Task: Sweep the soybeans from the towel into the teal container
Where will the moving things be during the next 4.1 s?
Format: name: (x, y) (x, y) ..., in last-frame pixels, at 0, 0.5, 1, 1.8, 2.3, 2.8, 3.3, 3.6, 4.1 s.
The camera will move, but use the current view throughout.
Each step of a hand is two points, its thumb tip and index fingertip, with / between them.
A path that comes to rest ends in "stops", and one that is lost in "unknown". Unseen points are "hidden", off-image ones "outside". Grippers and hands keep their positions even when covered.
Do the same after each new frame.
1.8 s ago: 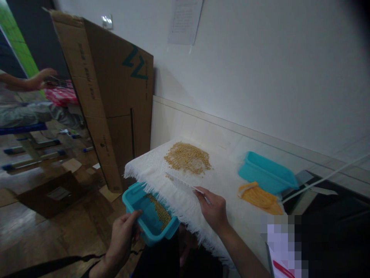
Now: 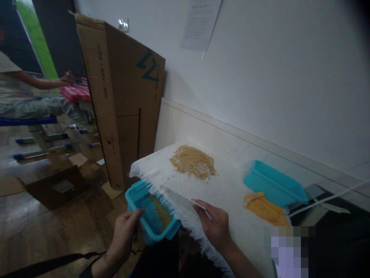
white slotted plastic scraper: (180, 199) (184, 182) (184, 169) (175, 185) (206, 165) (222, 174) (210, 170) (205, 169) (202, 170)
teal container with handles: (153, 213) (153, 212) (153, 211) (154, 211) (153, 210) (157, 215) (162, 221) stops
left hand: (144, 207)/(141, 226) (144, 207)/(142, 226) (144, 205)/(141, 224) (144, 204)/(142, 220) (145, 204)/(142, 221) (150, 208)/(147, 226) (153, 213)/(150, 232) stops
right hand: (197, 207)/(193, 201) (198, 194)/(196, 190) (194, 180)/(192, 178) (190, 195)/(187, 193) (218, 174)/(216, 176) (228, 183)/(225, 187) (215, 183)/(212, 181) (213, 183)/(210, 180) (212, 184)/(209, 179)

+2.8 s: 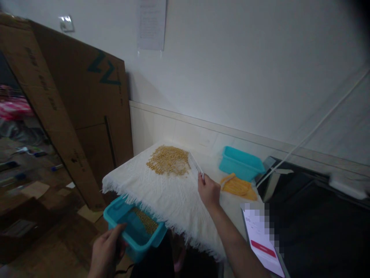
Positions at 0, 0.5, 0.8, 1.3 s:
white slotted plastic scraper: (195, 167) (183, 166) (178, 166) (176, 168)
teal container with handles: (136, 226) (142, 231) stops
right hand: (201, 175)/(199, 178) (189, 177)/(187, 176) (187, 178)/(185, 176) (186, 179)/(184, 175)

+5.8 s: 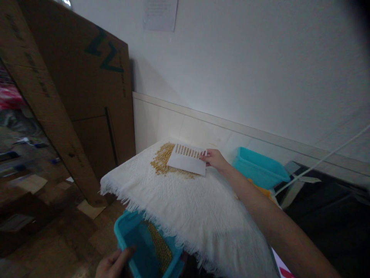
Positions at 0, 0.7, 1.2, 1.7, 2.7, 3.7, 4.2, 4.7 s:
white slotted plastic scraper: (187, 159) (172, 172) (188, 169) (189, 176) (176, 172) (194, 185) (215, 185) (190, 185)
teal container with handles: hidden (148, 247) (147, 247) (149, 248) (148, 250) (149, 253) (152, 256) (151, 256)
right hand: (197, 156)/(198, 156) (187, 175)/(179, 173) (203, 174)/(198, 170) (204, 181)/(199, 178) (188, 177)/(186, 174) (203, 187)/(202, 185) (227, 201)/(224, 200) (202, 207)/(197, 200)

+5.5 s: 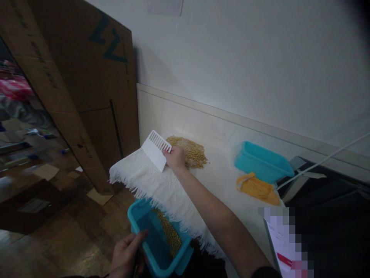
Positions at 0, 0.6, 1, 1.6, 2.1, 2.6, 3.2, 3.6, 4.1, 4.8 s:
white slotted plastic scraper: (156, 150) (169, 149) (180, 149) (200, 179) (191, 175) (197, 179) (214, 196) (215, 195) (204, 196) (223, 208)
teal container with handles: (160, 237) (159, 235) (158, 235) (163, 240) (161, 239) (164, 242) (165, 252) (164, 250) (172, 257) (169, 250)
pile of soybeans: (187, 152) (184, 155) (181, 157) (185, 155) stops
left hand: (149, 229)/(145, 253) (147, 229)/(143, 253) (147, 228)/(142, 253) (152, 234)/(148, 259) (151, 234)/(148, 258) (153, 234)/(150, 260) (153, 246)/outside (153, 248)/outside (161, 249)/outside (157, 245)/(156, 276)

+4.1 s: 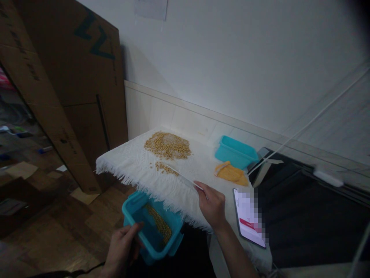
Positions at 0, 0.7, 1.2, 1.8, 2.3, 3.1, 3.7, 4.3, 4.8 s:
white slotted plastic scraper: (182, 176) (195, 183) (194, 187) (192, 189) (191, 188) (173, 202) (189, 182) stops
teal container with handles: (153, 226) (151, 222) (150, 222) (149, 221) (148, 220) stops
left hand: (143, 220)/(141, 244) (140, 218)/(139, 243) (140, 218)/(138, 241) (139, 218)/(137, 241) (138, 215)/(137, 238) stops
right hand: (200, 188)/(194, 184) (210, 194)/(207, 192) (209, 200)/(206, 198) (208, 204)/(205, 201) (206, 202)/(204, 199) (195, 211)/(190, 206) (203, 194)/(202, 191) stops

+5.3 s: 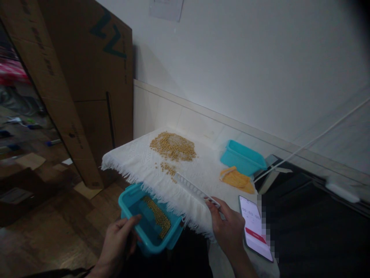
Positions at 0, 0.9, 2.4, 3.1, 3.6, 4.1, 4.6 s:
white slotted plastic scraper: (193, 190) (189, 181) (187, 183) (181, 178) (172, 188) (194, 179) (191, 184)
teal container with handles: (150, 219) (147, 215) (146, 215) (145, 214) stops
left hand: (140, 214)/(139, 239) (138, 212)/(134, 235) (136, 210)/(132, 234) stops
right hand: (211, 203)/(208, 199) (206, 195)/(202, 191) (203, 195)/(201, 192) (196, 190)/(193, 187) (191, 196)/(186, 194) (208, 192)/(207, 190) (207, 197)/(206, 194)

